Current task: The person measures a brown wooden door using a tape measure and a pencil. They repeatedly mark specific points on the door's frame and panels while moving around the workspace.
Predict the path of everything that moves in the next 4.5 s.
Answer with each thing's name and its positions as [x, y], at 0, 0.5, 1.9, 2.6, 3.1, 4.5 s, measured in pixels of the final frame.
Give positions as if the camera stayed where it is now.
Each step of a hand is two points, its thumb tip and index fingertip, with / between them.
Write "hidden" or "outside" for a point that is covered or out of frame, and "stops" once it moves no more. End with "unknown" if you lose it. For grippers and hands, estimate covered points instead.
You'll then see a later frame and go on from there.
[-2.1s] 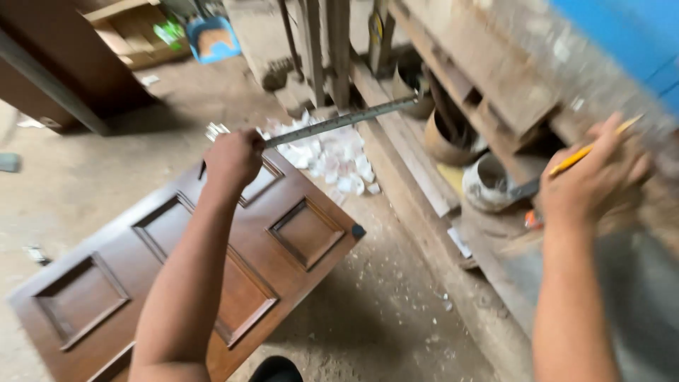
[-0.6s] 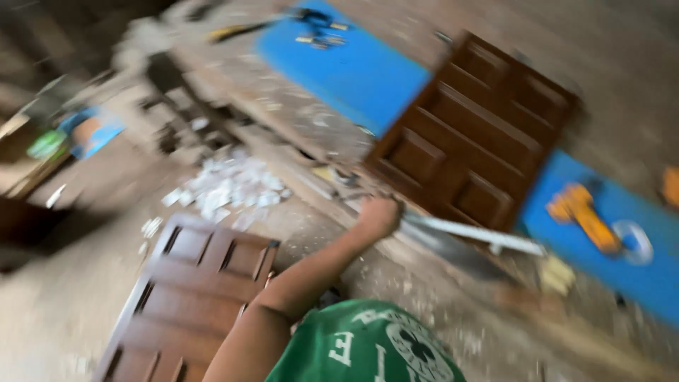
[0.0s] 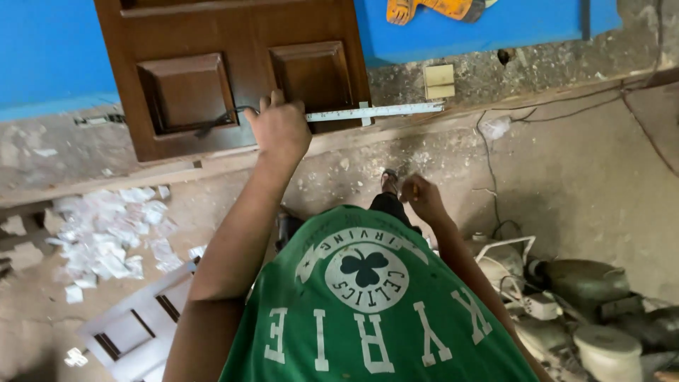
green and black tape measure: [316, 116] [332, 113] stops
yellow pencil: hidden [427, 103] [436, 94] [401, 107] stops
left hand: [298, 120]/[300, 119] [310, 122]/[313, 118] [309, 123]/[317, 116] [309, 123]/[317, 117] [308, 127]/[318, 119] [313, 116]/[318, 118]
right hand: [403, 188]/[404, 186] [408, 103]/[414, 96] [417, 92]/[417, 80] [380, 110]/[384, 99] [382, 109]/[386, 95] [386, 109]/[387, 109]

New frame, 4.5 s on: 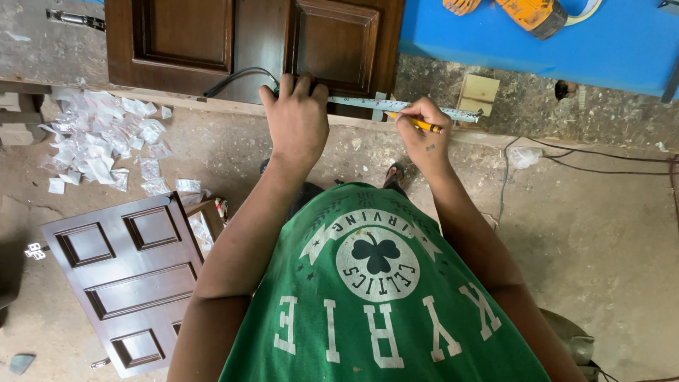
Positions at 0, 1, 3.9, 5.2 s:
green and black tape measure: [334, 100] [335, 100] outside hidden
yellow pencil: [416, 122] [416, 123] hidden outside
metal combination square: [671, 81] [671, 81] hidden outside
left hand: [314, 96]/[319, 100] [314, 97]/[319, 101] [286, 223]/[284, 222] [425, 300]/[415, 306]
right hand: [399, 114]/[399, 114] [399, 113]/[399, 113] [463, 176]/[439, 170] [658, 19]/outside

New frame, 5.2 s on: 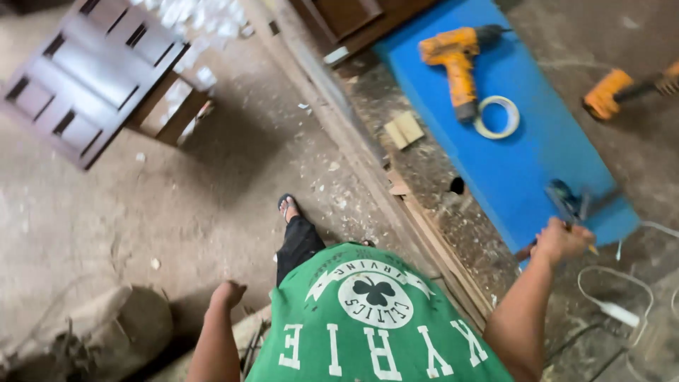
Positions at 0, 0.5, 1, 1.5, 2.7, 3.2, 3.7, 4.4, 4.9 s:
yellow pencil: [578, 238] [369, 166] [349, 79] [343, 85] [305, 78] [309, 82] stops
metal combination square: [573, 204] [327, 150] [205, 96] [289, 25] [331, 43] [333, 44] stops
left hand: [251, 279]/[240, 282] [263, 173]/[268, 153] [216, 112]/[215, 109] [267, 45]/[276, 14] [313, 18]/[330, 21] stops
right hand: [555, 221]/[574, 226] [349, 173]/[353, 165] [319, 69]/[339, 74] [328, 71]/[337, 77] [306, 58]/[305, 70] [308, 62]/[305, 71] stops

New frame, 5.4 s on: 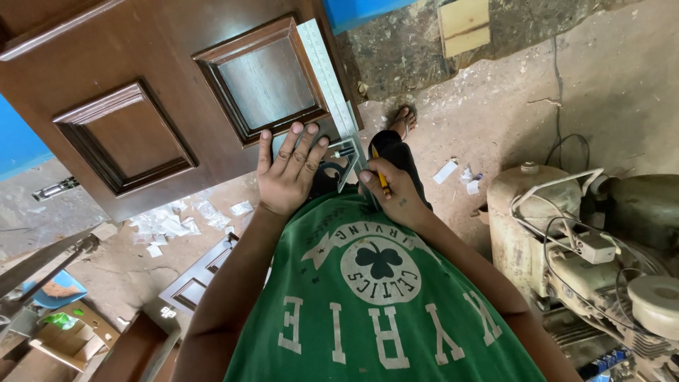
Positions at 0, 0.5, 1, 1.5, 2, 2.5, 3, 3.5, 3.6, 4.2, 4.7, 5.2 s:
yellow pencil: [381, 172] [400, 178] [372, 166] [373, 167] [368, 154] [364, 143] [370, 166] [373, 160] [404, 169] [520, 139] outside outside
metal combination square: [346, 132] [347, 132] [346, 133] [346, 133] [344, 133] [344, 132] [342, 132] [348, 131] [347, 130] [497, 74] outside outside
left hand: [315, 154]/[329, 137] [313, 156]/[326, 137] [314, 157]/[327, 137] [315, 158]/[327, 138] [313, 158]/[326, 137] [315, 158]/[325, 138] [314, 160]/[308, 131] [317, 159]/[328, 138] [316, 160]/[328, 140] [482, 121]/[503, 88] [434, 107]/[431, 92] [373, 102]/[397, 93]
right hand: [360, 173]/[358, 172] [393, 167]/[388, 148] [365, 161]/[361, 151] [368, 162]/[362, 154] [361, 150]/[354, 142] [357, 141]/[351, 133] [365, 160]/[356, 156] [367, 155]/[358, 151] [393, 164]/[388, 158] [494, 137]/[511, 139] outside outside

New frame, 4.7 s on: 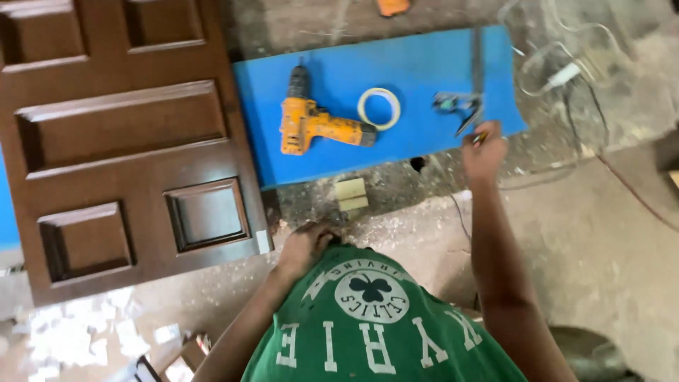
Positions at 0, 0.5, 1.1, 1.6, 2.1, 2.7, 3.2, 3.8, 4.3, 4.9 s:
green and black tape measure: hidden outside outside outside outside outside [348, 341] [256, 325] [253, 324] [246, 300]
yellow pencil: [480, 138] [468, 96] [339, 95] [324, 112] [191, 75] [300, 349] [289, 243] [204, 112] [236, 212] [235, 223]
metal combination square: [470, 98] [452, 86] [431, 89] stops
left hand: [332, 239]/[332, 229] [287, 230]/[304, 226] [162, 285]/[149, 274] outside outside [334, 375]/[329, 359] [349, 323]/[330, 323] [258, 325]/[260, 323] [253, 316]/[256, 316] [247, 291]/[252, 289]
right hand: [476, 135]/[480, 131] [464, 103]/[455, 113] [347, 103]/[346, 118] [311, 121]/[313, 120] [172, 36]/[164, 33] [321, 355]/[320, 345] [287, 258]/[287, 246] [194, 131]/[187, 122] [231, 218]/[229, 225] [233, 232]/[228, 234]

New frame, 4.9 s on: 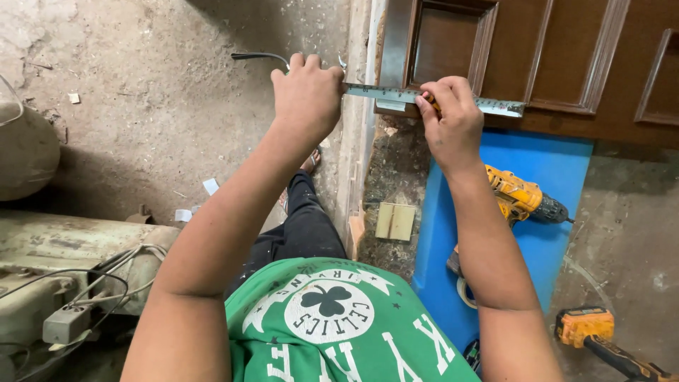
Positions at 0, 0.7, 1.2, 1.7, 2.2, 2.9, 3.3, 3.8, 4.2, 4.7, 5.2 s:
green and black tape measure: [348, 89] [360, 80] [359, 65] [358, 68] [362, 67] [363, 66] [363, 65] stops
yellow pencil: [433, 103] [481, 111] [453, 106] [454, 109] [447, 112] [447, 113] [446, 113] [444, 113] [439, 114] [432, 113] [431, 113]
left hand: [336, 83]/[333, 88] [332, 95]/[340, 94] [344, 86]/[336, 97] [349, 93]/[339, 99] [350, 93]/[341, 98] [351, 94]/[341, 99] [350, 91]/[341, 99] [350, 92]/[341, 99] [349, 89]/[340, 97] stops
right hand: [422, 95]/[423, 89] [495, 82]/[456, 78] [433, 91]/[436, 98] [429, 98]/[439, 102] [423, 100]/[434, 104] [423, 101]/[433, 105] [422, 103]/[433, 105] [421, 103]/[431, 106] [417, 106]/[427, 106] [409, 108]/[418, 105] [409, 107]/[417, 105]

